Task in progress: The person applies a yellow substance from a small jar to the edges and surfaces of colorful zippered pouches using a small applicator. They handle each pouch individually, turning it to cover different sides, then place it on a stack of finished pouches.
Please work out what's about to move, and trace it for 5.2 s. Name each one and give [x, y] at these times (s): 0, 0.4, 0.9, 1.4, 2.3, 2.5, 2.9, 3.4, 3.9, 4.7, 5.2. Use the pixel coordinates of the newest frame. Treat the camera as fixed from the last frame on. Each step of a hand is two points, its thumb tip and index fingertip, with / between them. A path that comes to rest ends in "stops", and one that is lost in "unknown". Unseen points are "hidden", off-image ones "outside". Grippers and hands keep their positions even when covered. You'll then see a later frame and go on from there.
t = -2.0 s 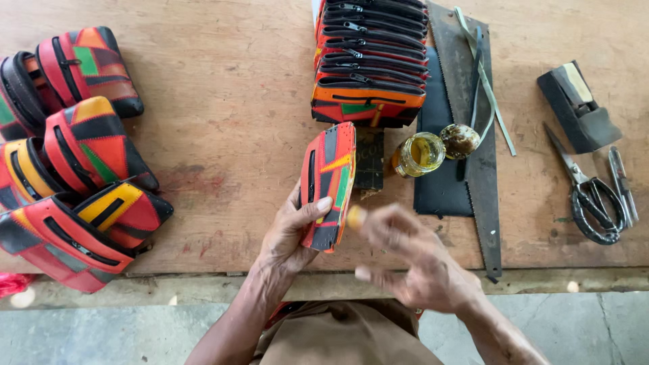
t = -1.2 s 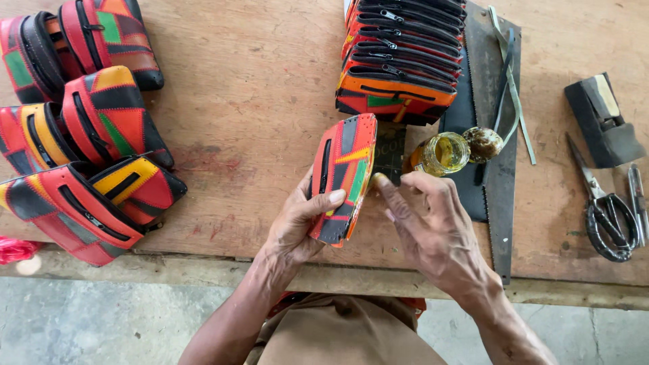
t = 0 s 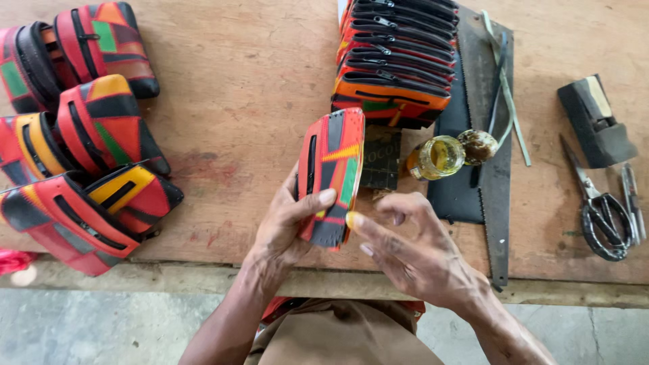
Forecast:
multicolored patchwork zippered pouch: [332, 177] [335, 198] [340, 199] [349, 198] [351, 196] [353, 196] [347, 187] [342, 174] [315, 145] [332, 227] [331, 232]
left hand: [331, 194]/[330, 156] [337, 216]/[322, 160] [343, 216]/[330, 163] [350, 216]/[339, 168] [353, 219]/[339, 159] [354, 218]/[341, 159] [351, 208]/[335, 150] [344, 193]/[328, 141] [311, 172]/[297, 127] [313, 272]/[315, 236] [312, 276]/[318, 243]
right hand: [367, 248]/[356, 215] [449, 211]/[460, 163] [449, 196]/[450, 161] [442, 240]/[462, 178] [406, 291]/[390, 248] [408, 258]/[416, 181] [397, 262]/[390, 196] [382, 265]/[362, 220] [443, 217]/[459, 174] [415, 266]/[429, 179] [411, 292]/[395, 217]

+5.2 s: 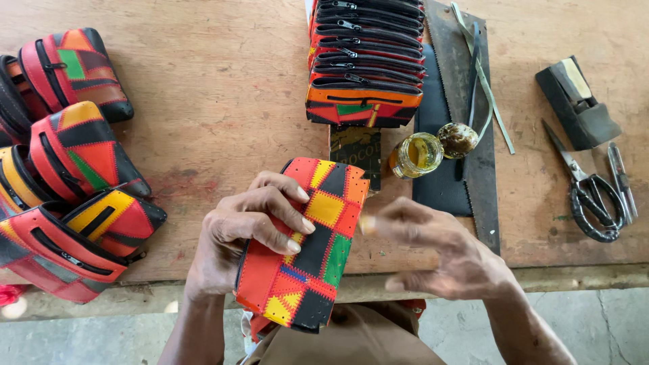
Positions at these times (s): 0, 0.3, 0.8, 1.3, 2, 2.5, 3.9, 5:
multicolored patchwork zippered pouch: [302, 242] [306, 242] [301, 234] [299, 216] [294, 191] [293, 190] [201, 145] [287, 174]
left hand: [285, 289]/[290, 254] [289, 292]/[293, 255] [287, 283]/[288, 249] [293, 257]/[286, 229] [296, 228]/[284, 202] [296, 233]/[283, 202] [188, 159]/[205, 132] [278, 188]/[287, 164]
right hand: [390, 295]/[367, 221] [381, 274]/[379, 177] [397, 299]/[367, 234] [371, 285]/[351, 208] [358, 240]/[341, 210] [376, 235]/[343, 203] [419, 209]/[424, 178] [353, 274]/[347, 186]

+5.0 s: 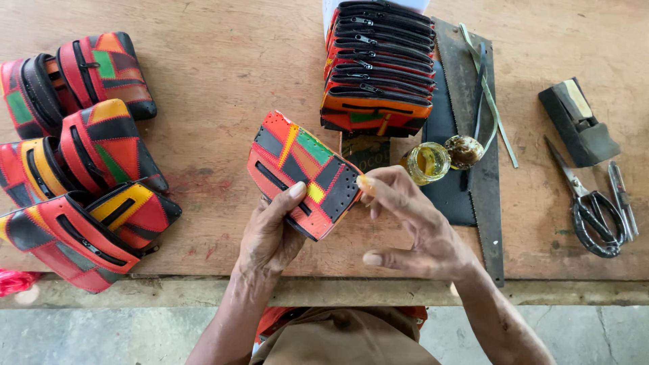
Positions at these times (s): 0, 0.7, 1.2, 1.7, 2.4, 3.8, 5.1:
multicolored patchwork zippered pouch: [303, 174] [285, 178] [297, 181] [315, 182] [313, 186] [309, 183] [308, 182]
left hand: [295, 187]/[304, 166] [286, 197]/[292, 169] [300, 196]/[306, 175] [322, 197]/[323, 174] [319, 197]/[322, 183] [317, 196]/[319, 176] [315, 194]/[316, 176]
right hand: [365, 269]/[362, 184] [450, 206]/[452, 162] [442, 201]/[447, 164] [457, 250]/[493, 178] [359, 258]/[356, 204] [367, 225]/[371, 174] [477, 187]/[505, 152]

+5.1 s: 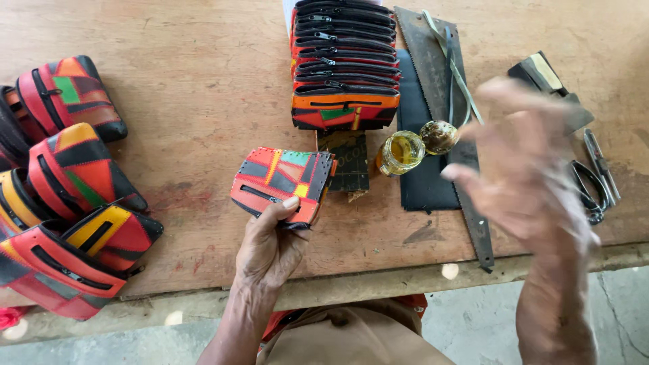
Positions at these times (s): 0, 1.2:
right hand: [446, 174]/[467, 136] [341, 235]/[337, 206]

